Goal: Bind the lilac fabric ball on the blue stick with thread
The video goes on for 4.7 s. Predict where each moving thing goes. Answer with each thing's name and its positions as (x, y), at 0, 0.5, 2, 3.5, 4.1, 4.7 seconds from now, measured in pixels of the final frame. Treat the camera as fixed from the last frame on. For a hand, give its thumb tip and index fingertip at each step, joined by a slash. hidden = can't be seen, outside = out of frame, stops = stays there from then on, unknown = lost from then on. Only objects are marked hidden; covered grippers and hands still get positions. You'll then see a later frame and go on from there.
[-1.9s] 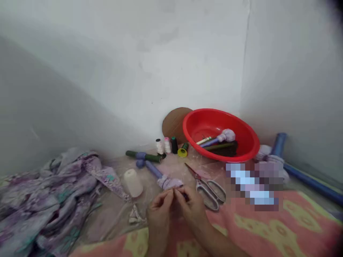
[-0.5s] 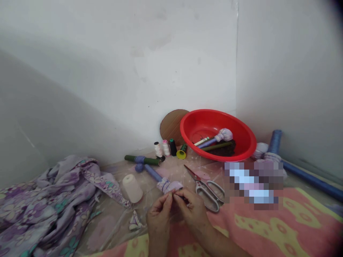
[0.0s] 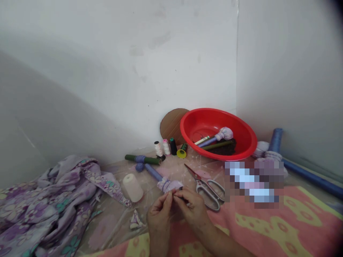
small blue needle threader: (185, 200) (177, 199) (180, 207) (178, 238) (178, 230) (178, 223)
strand of white thread: hidden hidden (178, 212) (180, 201) hidden hidden
left hand: (174, 194)/(173, 191) (172, 194)/(172, 192) (175, 195)/(175, 199) (182, 201)/(183, 211) (172, 199)/(173, 207) (156, 191)/(158, 198)

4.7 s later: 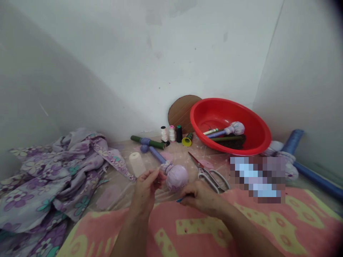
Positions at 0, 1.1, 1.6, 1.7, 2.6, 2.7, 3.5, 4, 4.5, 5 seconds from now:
small blue needle threader: (180, 201) (189, 183) (186, 190) (186, 190) (182, 189) (182, 187) (195, 177) (210, 165) hidden hidden
strand of white thread: hidden hidden hidden hidden (180, 181) (180, 182) (178, 174) (179, 167) (181, 163) (177, 163)
left hand: (161, 170)/(162, 176) (175, 175)/(179, 176) (184, 187)/(181, 196) (183, 188)/(181, 196) (182, 186)/(179, 192) (179, 183)/(178, 189) (163, 171)/(165, 174) (150, 167)/(150, 170) (142, 165)/(142, 169) (130, 164)/(130, 167)
right hand: (184, 202)/(179, 205) (190, 183)/(187, 186) (189, 189)/(185, 193) (188, 188)/(185, 190) (182, 185)/(177, 183) (183, 184)/(179, 185) (195, 172)/(196, 177) (210, 160)/(210, 164) (224, 158)/(221, 160) (234, 156)/(232, 157)

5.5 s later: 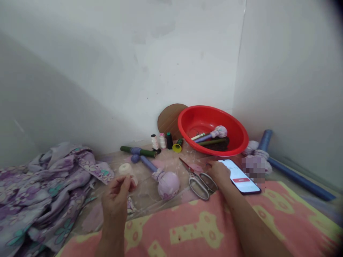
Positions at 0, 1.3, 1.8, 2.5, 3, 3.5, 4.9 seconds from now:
strand of white thread: hidden (143, 179) (139, 180) (119, 179) (110, 168) (111, 150) (121, 154)
left hand: (131, 177)/(131, 180) (145, 182)/(147, 187) (128, 190)/(132, 193) (111, 195)/(116, 199) (105, 194)/(108, 202) unknown
right hand: (208, 165)/(207, 165) (145, 177)/(143, 179) (144, 164)/(144, 168) (124, 153)/(127, 157) (110, 132)/(112, 134) (126, 94)/(128, 98) (127, 84)/(128, 94)

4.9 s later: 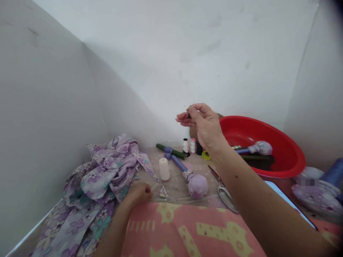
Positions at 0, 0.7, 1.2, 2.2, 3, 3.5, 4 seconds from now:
strand of white thread: (170, 148) (170, 154) (169, 158) hidden hidden hidden hidden
left hand: (150, 195)/(150, 199) (172, 170)/(174, 164) (163, 178)/(165, 187) (158, 187)/(151, 198) (154, 192)/(148, 201) unknown
right hand: (193, 107)/(190, 111) (188, 127)/(186, 130) (178, 124)/(177, 127) (163, 108)/(163, 111) (184, 92)/(183, 96) (169, 93)/(169, 97) (193, 84)/(191, 88)

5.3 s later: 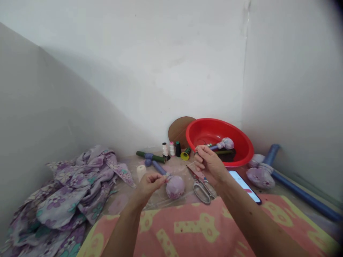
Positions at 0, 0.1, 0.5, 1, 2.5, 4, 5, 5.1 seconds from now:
strand of white thread: (181, 166) (184, 167) (198, 168) (192, 170) (169, 183) (175, 184) (156, 172) (154, 171)
left hand: (166, 178)/(167, 184) (165, 179)/(165, 185) (160, 184)/(159, 190) (158, 180)/(156, 187) (157, 180)/(155, 188) (168, 185)/(170, 189) (155, 172)/(153, 180) (154, 171)/(152, 177)
right hand: (199, 148)/(199, 152) (205, 149)/(206, 153) (238, 146)/(237, 147) (226, 154)/(227, 153) (185, 187)/(182, 188) (183, 187)/(181, 188) (157, 175)/(156, 177) (155, 173)/(157, 177)

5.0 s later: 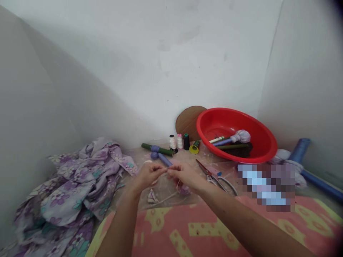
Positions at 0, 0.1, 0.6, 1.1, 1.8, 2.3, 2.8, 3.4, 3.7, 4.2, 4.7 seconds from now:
strand of white thread: (167, 169) (164, 168) (168, 157) (170, 153) (179, 147) (183, 152) (174, 161) (157, 168) (159, 167) (164, 165) (171, 165)
left hand: (166, 169)/(164, 178) (164, 168)/(162, 175) (157, 165)/(156, 173) (158, 163)/(155, 171) (151, 158)/(152, 164) (151, 159)/(149, 166) (153, 161)/(151, 167) (154, 167)/(152, 172) (150, 166)/(148, 174) (148, 170)/(144, 177) (148, 170)/(144, 177)
right hand: (168, 173)/(167, 174) (166, 170)/(168, 175) (181, 149)/(181, 153) (187, 143)/(187, 146) (210, 138)/(212, 142) (218, 146)/(219, 149) (225, 165)/(223, 161) (162, 168)/(166, 170) (166, 167)/(167, 170) (178, 161)/(181, 164) (193, 159)/(196, 163)

